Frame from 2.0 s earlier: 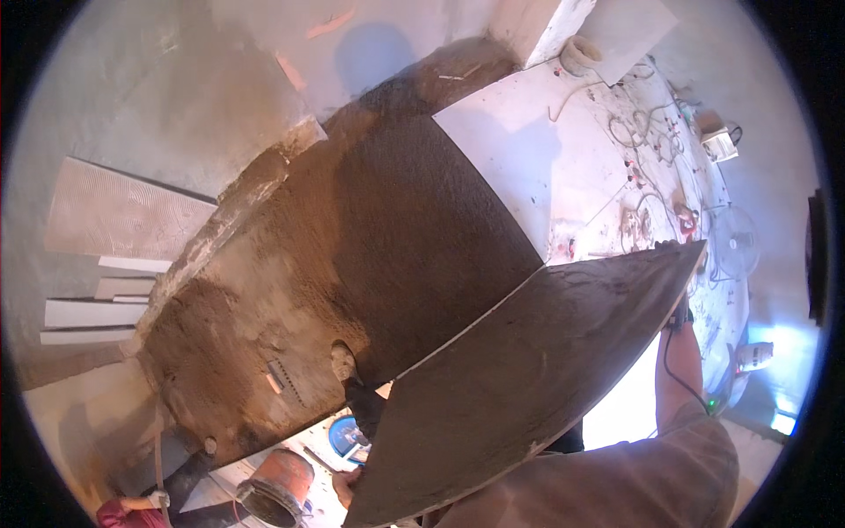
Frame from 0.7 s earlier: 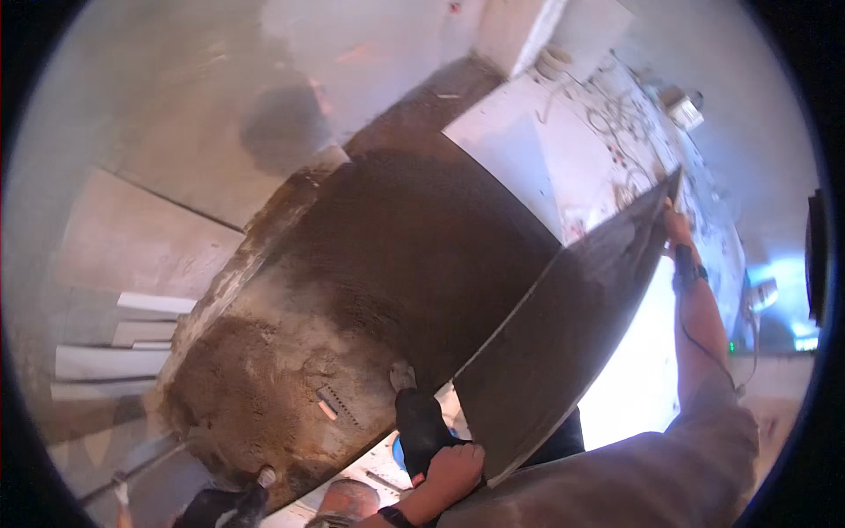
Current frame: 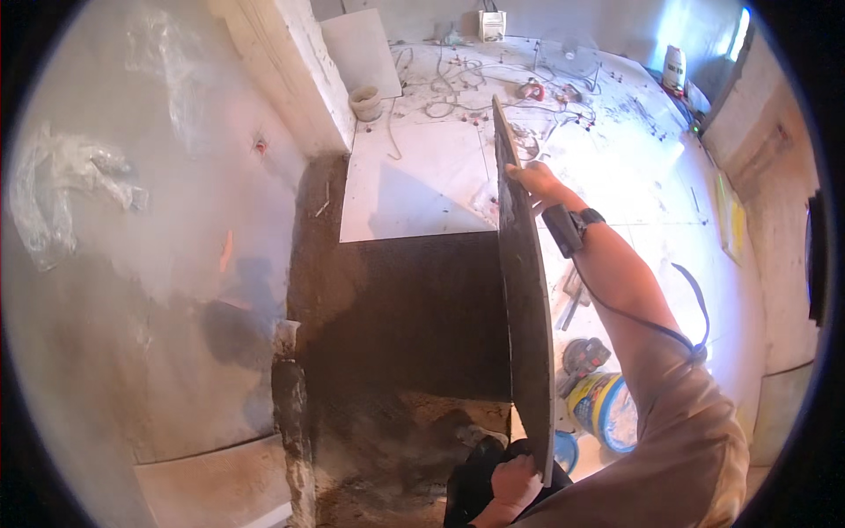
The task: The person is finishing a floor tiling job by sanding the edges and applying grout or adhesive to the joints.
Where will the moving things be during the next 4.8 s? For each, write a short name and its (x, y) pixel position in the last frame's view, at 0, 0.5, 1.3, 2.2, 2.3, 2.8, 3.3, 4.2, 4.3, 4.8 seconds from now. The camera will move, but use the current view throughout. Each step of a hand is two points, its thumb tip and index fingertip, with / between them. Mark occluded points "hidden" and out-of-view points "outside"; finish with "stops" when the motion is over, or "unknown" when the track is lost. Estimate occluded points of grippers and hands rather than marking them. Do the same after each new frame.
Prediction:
large white floor tile: (524, 297) (537, 284) (490, 298) (404, 317) (403, 316) (409, 334) (424, 329) (420, 327) (420, 328) (431, 308)
left hand: (542, 464)/(533, 465) (550, 464)/(542, 457) (502, 479)/(493, 478) (322, 413)/(328, 416) (321, 415)/(327, 417) (330, 409)/(339, 411) (333, 396)/(338, 391) (328, 359)/(332, 357) (329, 359)/(333, 356) (335, 346)/(337, 346)
right hand: (507, 166)/(517, 181) (530, 171)/(531, 170) (534, 262)/(531, 260) (456, 386)/(465, 393) (456, 387)/(466, 392) (457, 393)/(474, 390) (463, 390)/(476, 390) (528, 403)/(525, 403) (528, 408)/(527, 410) (521, 410)/(515, 410)

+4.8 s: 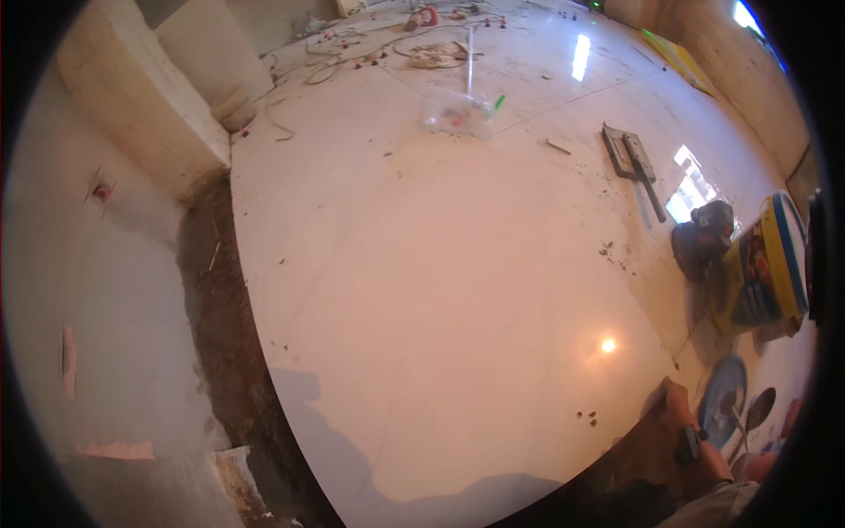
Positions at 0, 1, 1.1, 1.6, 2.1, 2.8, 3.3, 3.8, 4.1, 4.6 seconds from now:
large white floor tile: (449, 323) (440, 311) (437, 312) (442, 313) (443, 312) (447, 306) (447, 317) stops
rectangular tile beating paddle with handle: (631, 158) (631, 158) (631, 158) (631, 158) (631, 158) (631, 158) (631, 158) (610, 200) (596, 181) (473, 233)
left hand: (326, 472)/(332, 466) (340, 410)/(347, 410) (341, 406)/(348, 406) (346, 405)/(354, 406) (350, 385)/(355, 390) (515, 339)/(495, 312) (536, 348)/(514, 323) (554, 339)/(528, 321) (538, 343)/(514, 324) (451, 384)/(421, 370)
right hand: (665, 376)/(655, 382) (646, 386)/(640, 395) (642, 387)/(638, 398) (642, 387)/(640, 398) (636, 387)/(634, 404) (630, 394)/(627, 416) (655, 210)/(663, 201) (625, 257)/(624, 262) (619, 241)/(615, 264) (509, 272)/(520, 294)

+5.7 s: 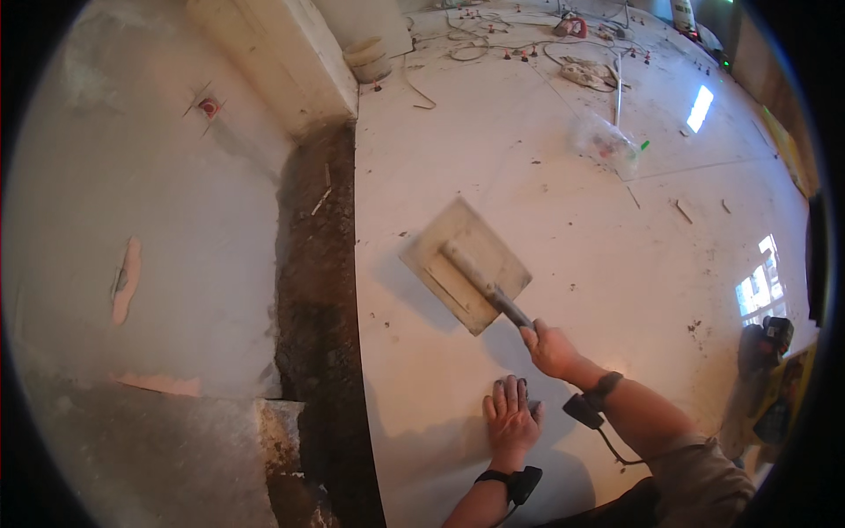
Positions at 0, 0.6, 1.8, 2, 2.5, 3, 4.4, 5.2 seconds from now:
rectangular tile beating paddle with handle: (470, 269) (428, 292) (580, 288) (585, 305) (609, 376) (555, 388) (548, 392) (648, 355)
left hand: (539, 404)/(518, 383) (533, 407)/(514, 385) (530, 400)/(511, 382) (531, 418)/(509, 397) (549, 492)/(526, 461) (545, 485)/(530, 467) (527, 497)/(503, 470) (516, 444)/(498, 407)
right hand: (523, 328)/(534, 340) (487, 337)/(502, 348) (600, 339)/(601, 356) (601, 355)/(598, 379) (624, 434)/(619, 449) (591, 435)/(594, 450) (575, 444)/(579, 446) (660, 407)/(651, 428)

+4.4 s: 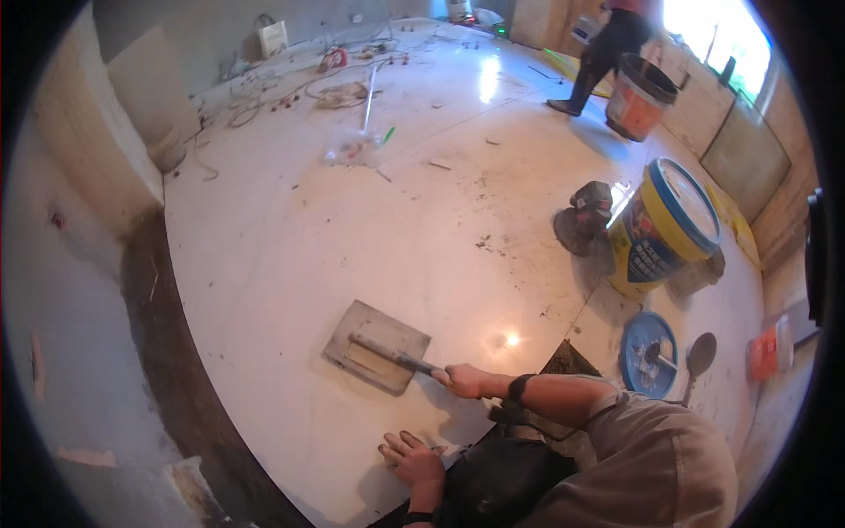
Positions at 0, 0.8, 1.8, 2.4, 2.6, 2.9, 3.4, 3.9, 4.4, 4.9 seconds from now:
rectangular tile beating paddle with handle: (380, 348) (459, 282) (377, 234) (292, 239) (289, 287) (275, 273) (271, 307) (230, 318) (281, 292) (322, 279)
left hand: (444, 448)/(401, 436) (391, 407)/(356, 385) (368, 401)/(327, 371) (373, 400)/(331, 371) (375, 399)/(333, 368) (375, 399)/(335, 366) (370, 405)/(325, 377) (373, 402)/(332, 372) (374, 397)/(334, 368) (356, 401)/(321, 371)
right hand: (430, 375)/(443, 380) (499, 313)/(506, 333) (409, 264)/(419, 283) (340, 274)/(354, 293) (323, 301)/(340, 311) (330, 316)/(335, 322) (301, 324)/(318, 334) (284, 330)/(305, 342) (323, 314)/(342, 327) (352, 303)/(366, 318)

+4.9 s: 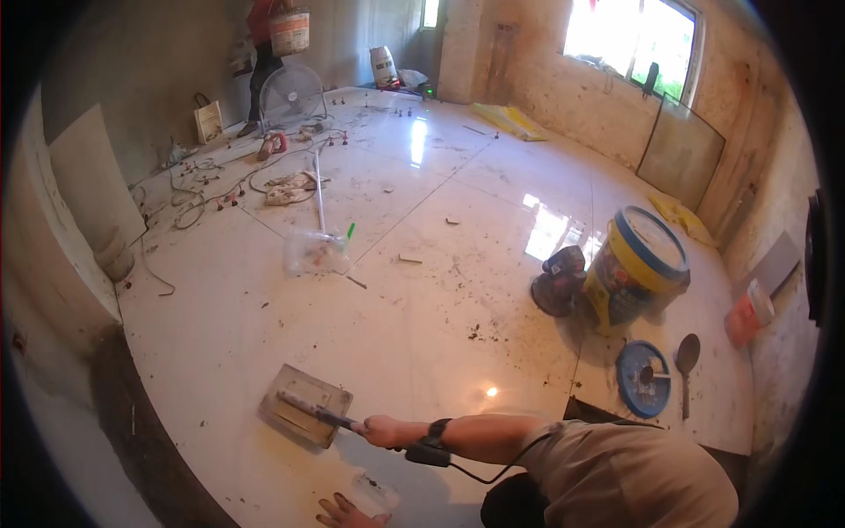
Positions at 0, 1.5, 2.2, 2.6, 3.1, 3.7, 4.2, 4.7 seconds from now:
rectangular tile beating paddle with handle: (309, 408) (465, 425) (489, 399) (454, 397) (394, 443) (422, 518) (432, 511) (414, 488)
left hand: (379, 514)/(334, 496) outside outside outside outside outside outside outside
right hand: (349, 429)/(365, 437) (523, 440)/(529, 447) (535, 422)/(538, 434) (501, 413)/(512, 428) (462, 462)/(470, 460) (481, 502)/(484, 491) (493, 497)/(497, 488) (459, 484)/(473, 478)

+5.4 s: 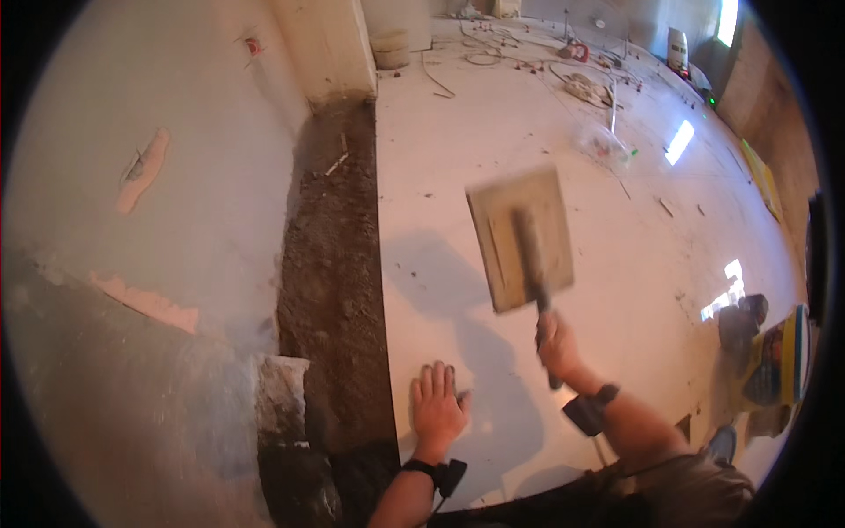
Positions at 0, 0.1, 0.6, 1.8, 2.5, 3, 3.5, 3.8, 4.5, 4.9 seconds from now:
rectangular tile beating paddle with handle: (523, 243) (506, 294) (477, 271) (605, 336) (640, 337) (647, 374) (622, 360) (634, 322) (697, 305) (695, 302)
left hand: (467, 389)/(447, 366) (471, 390)/(452, 366) (470, 400)/(449, 376) (441, 396)/(424, 368) (523, 338)/(515, 312) (521, 340)/(513, 314) (526, 347)/(518, 321) (526, 348)/(517, 323) (519, 344)/(515, 313) (535, 381)/(503, 345)
right hand: (543, 316)/(540, 331) (521, 329)/(527, 339) (497, 299)/(502, 326) (607, 391)/(593, 408) (634, 401)/(615, 414) (630, 415)/(613, 427) (622, 395)/(608, 411) (630, 368)/(617, 385) (707, 329)/(705, 345) (729, 355)/(727, 351)

